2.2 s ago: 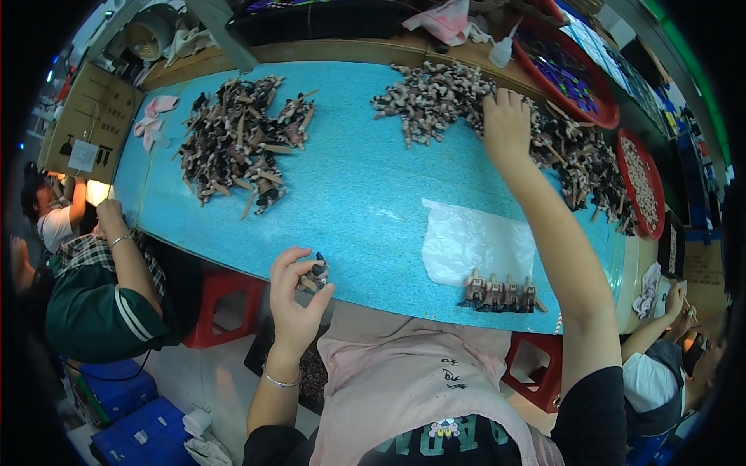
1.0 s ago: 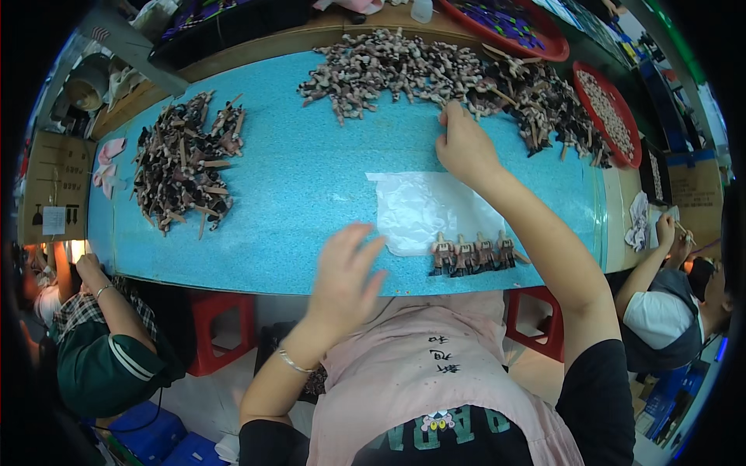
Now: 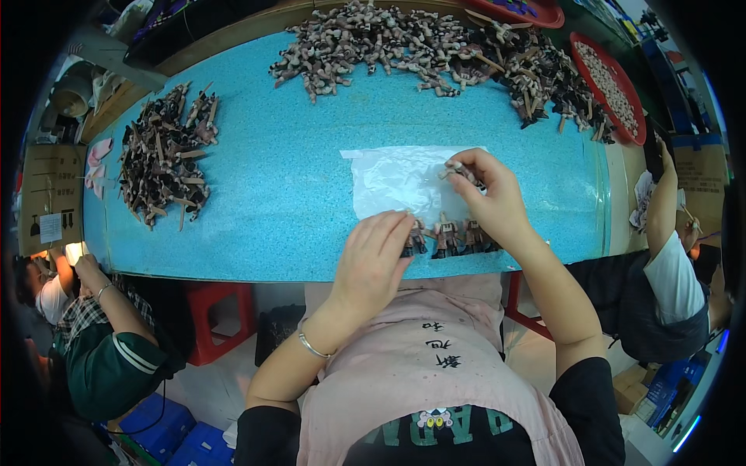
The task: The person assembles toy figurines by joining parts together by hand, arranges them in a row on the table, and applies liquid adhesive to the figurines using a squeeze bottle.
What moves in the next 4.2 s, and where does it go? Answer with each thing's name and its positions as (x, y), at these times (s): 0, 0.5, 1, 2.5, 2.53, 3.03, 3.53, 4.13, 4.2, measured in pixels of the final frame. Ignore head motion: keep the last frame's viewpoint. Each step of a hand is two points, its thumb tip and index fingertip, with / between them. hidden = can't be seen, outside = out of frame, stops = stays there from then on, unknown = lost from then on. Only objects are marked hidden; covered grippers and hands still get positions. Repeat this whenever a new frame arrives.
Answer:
figurine body with black legs and sword: (415, 238) (370, 264) (364, 265) (369, 293) (370, 296) (358, 279) (356, 279) (321, 272) (317, 273)
small gray-pink figurine part: (463, 174) (384, 266) (380, 270) (369, 302) (370, 304) (364, 287) (364, 288) (333, 275) (330, 276)
left hand: (405, 261)/(412, 220) (378, 285)/(366, 247) (380, 287)/(367, 252) (362, 297)/(357, 279) (364, 300)/(358, 281) (371, 305)/(359, 258) (377, 308)/(369, 274) (343, 291)/(332, 267) (339, 290)/(327, 266)
right hand: (450, 180)/(448, 169) (395, 266)/(383, 261) (388, 279)/(379, 262) (381, 289)/(388, 299) (380, 291)/(389, 300) (375, 298)/(371, 256) (376, 292)/(362, 255) (443, 85)/(443, 73) (439, 84)/(441, 73)

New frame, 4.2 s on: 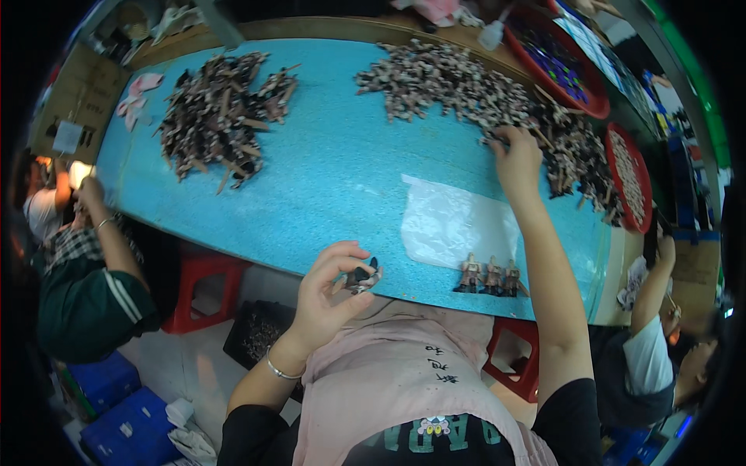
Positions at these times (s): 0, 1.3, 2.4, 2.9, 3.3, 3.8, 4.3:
figurine body with black legs and sword: (469, 274) (478, 278) (420, 284) (419, 284) (418, 286) (424, 275) (418, 300)
small gray-pink figurine part: (494, 139) (497, 225) (419, 297) (420, 294) (419, 293) (415, 280) (407, 309)
left hand: (374, 297)/(368, 273) (461, 302)/(479, 264) (417, 311)/(422, 264) (419, 312)/(420, 268) (409, 293)/(415, 270) (399, 282)/(402, 263) (407, 291)/(412, 284)
right hand: (494, 143)/(500, 134) (490, 226)/(489, 219) (427, 306)/(425, 289) (424, 305)/(422, 289) (423, 305)/(422, 288) (439, 286)/(451, 258) (429, 299)/(423, 313)

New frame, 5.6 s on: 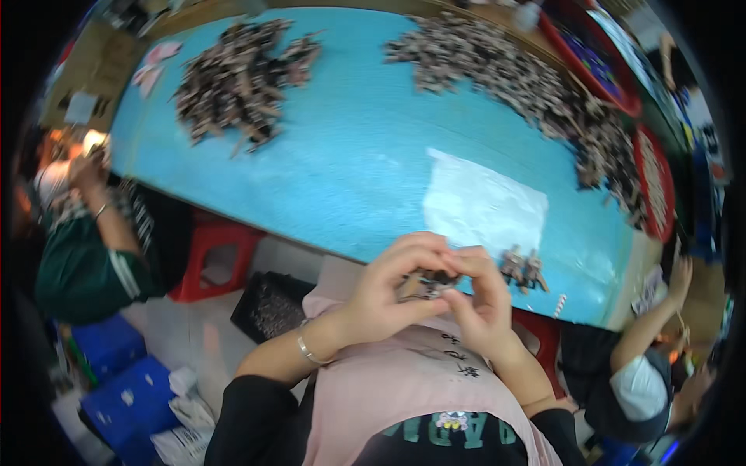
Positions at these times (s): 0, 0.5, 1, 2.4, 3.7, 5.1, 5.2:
figurine body with black legs and sword: (424, 283) (432, 275) (241, 71) hidden hidden hidden hidden
figurine body with black legs and sword: (511, 264) (511, 264) (511, 264) (473, 273) (438, 272) (448, 266) (452, 270)
small gray-pink figurine part: hidden hidden (538, 123) (526, 211) (449, 282) (439, 271) (443, 275)
left hand: (446, 311)/(448, 280) (439, 301)/(442, 269) (246, 64)/(229, 42) (455, 286)/(482, 254) (435, 299)/(442, 248) (423, 273)/(423, 253) (422, 278)/(423, 262)
right hand: (440, 293)/(444, 260) (438, 291)/(439, 253) (539, 131)/(530, 115) (526, 210)/(525, 200) (460, 287)/(452, 269) (469, 275)/(467, 265) (469, 276)/(454, 283)

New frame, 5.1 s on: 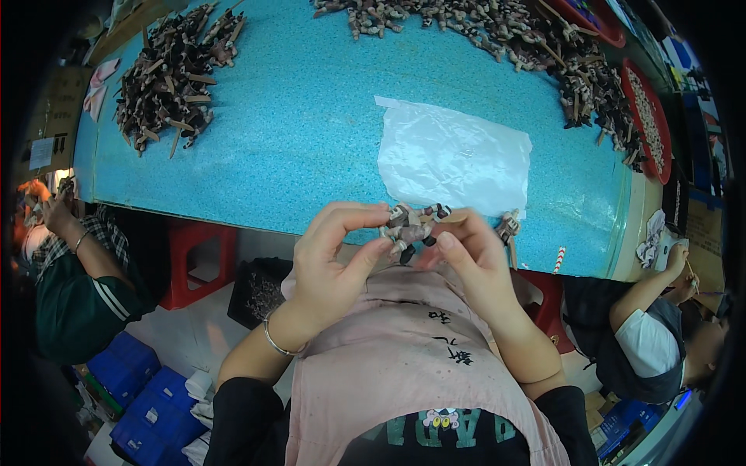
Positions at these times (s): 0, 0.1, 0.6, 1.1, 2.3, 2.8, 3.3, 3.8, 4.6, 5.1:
figurine body with black legs and sword: (413, 230) (417, 234) (412, 275) (406, 252) (243, 168) (204, 160) (191, 173) (186, 179) (245, 248) (168, 170)
small gray-pink figurine part: (406, 236) (410, 240) (402, 286) (406, 263) (250, 172) (209, 161) (198, 172) (194, 176) (254, 256) (172, 174)
small gray-pink figurine part: hidden hidden hidden hidden (512, 57) (497, 56) (510, 93) (522, 159) (501, 174) (508, 181)
left hand: (386, 241)/(381, 218) (386, 248)/(383, 228) (404, 270)/(406, 257) (407, 280)/(405, 229) (261, 182)/(244, 160) (223, 166)/(200, 154) (214, 187)/(187, 165) (201, 190)/(187, 169) (264, 313)/(245, 228) (178, 174)/(162, 166)
right hand: (442, 236)/(439, 224) (442, 237)/(427, 248) (422, 271)/(426, 286) (411, 278)/(420, 239) (507, 66)/(505, 51) (498, 59)/(497, 45) (505, 99)/(497, 89) (525, 145)/(523, 146) (506, 175)/(492, 163) (513, 178)/(499, 160)

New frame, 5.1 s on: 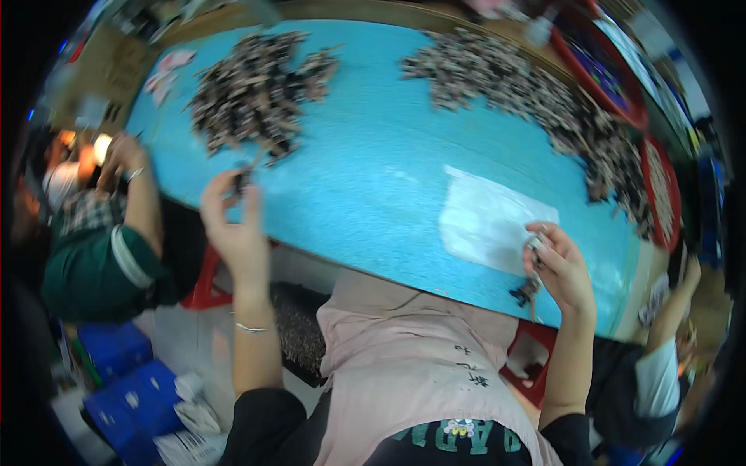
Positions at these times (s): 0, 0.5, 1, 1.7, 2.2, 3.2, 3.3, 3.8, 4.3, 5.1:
figurine body with black legs and sword: (527, 291) (527, 291) (529, 288) (479, 299) (483, 300) (478, 283) (477, 290) (474, 316) (461, 298) (370, 224)
small gray-pink figurine part: (536, 246) (533, 231) (551, 226) (483, 305) (482, 308) (467, 285) (464, 293) (461, 322) (456, 305) (373, 231)
left hand: (250, 191)/(235, 179) (316, 193)/(294, 165) (505, 310)/(537, 277) (470, 321)/(480, 278) (474, 324)/(480, 284) (450, 288)/(455, 273) (441, 296)/(446, 282) (467, 317)/(467, 307) (454, 316)/(460, 283) (384, 248)/(379, 221)
right hand: (541, 244)/(530, 227) (528, 230)/(530, 223) (547, 229)/(545, 222) (491, 315)/(489, 296) (486, 318)/(484, 299) (506, 285)/(501, 281) (495, 288)/(479, 301) (474, 306)/(472, 321) (451, 319)/(468, 287) (491, 457)/(482, 450)

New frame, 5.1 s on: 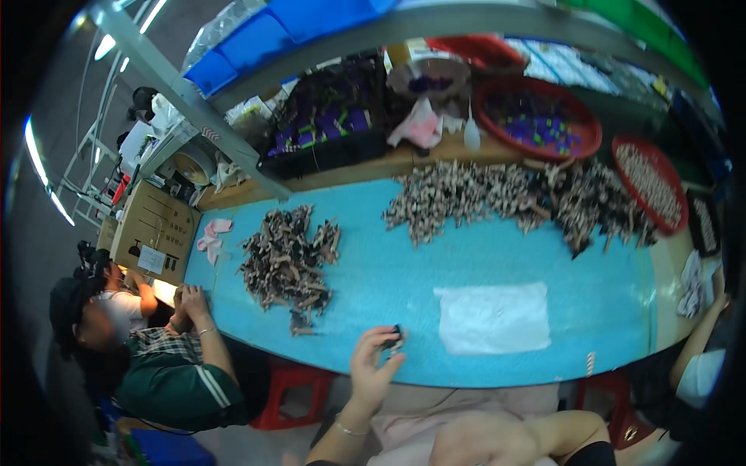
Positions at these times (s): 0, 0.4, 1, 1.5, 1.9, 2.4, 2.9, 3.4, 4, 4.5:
figurine body with black legs and sword: (393, 340) (393, 338) (380, 350) (389, 346) (348, 331) (315, 318) hidden hidden hidden hidden
small gray-pink figurine part: (397, 345) (399, 341) (386, 352) (394, 349) (353, 334) (320, 320) hidden hidden hidden hidden
handful of figurine bodies: hidden hidden hidden hidden hidden hidden hidden hidden (576, 312) (578, 332)
left hand: (408, 356)/(400, 337) (405, 350)/(395, 334) (393, 364)/(386, 346) (399, 360)/(389, 342) (362, 341)/(350, 326) (303, 318)/(307, 305) (315, 284)/(287, 266) (350, 332)/(341, 316) (404, 340)/(404, 322) (549, 347)/(571, 316)
right hand: outside outside outside outside outside (433, 426)/(414, 410) (465, 381)/(461, 376) (565, 258)/(573, 239) (567, 337)/(585, 306) (589, 349)/(589, 322)

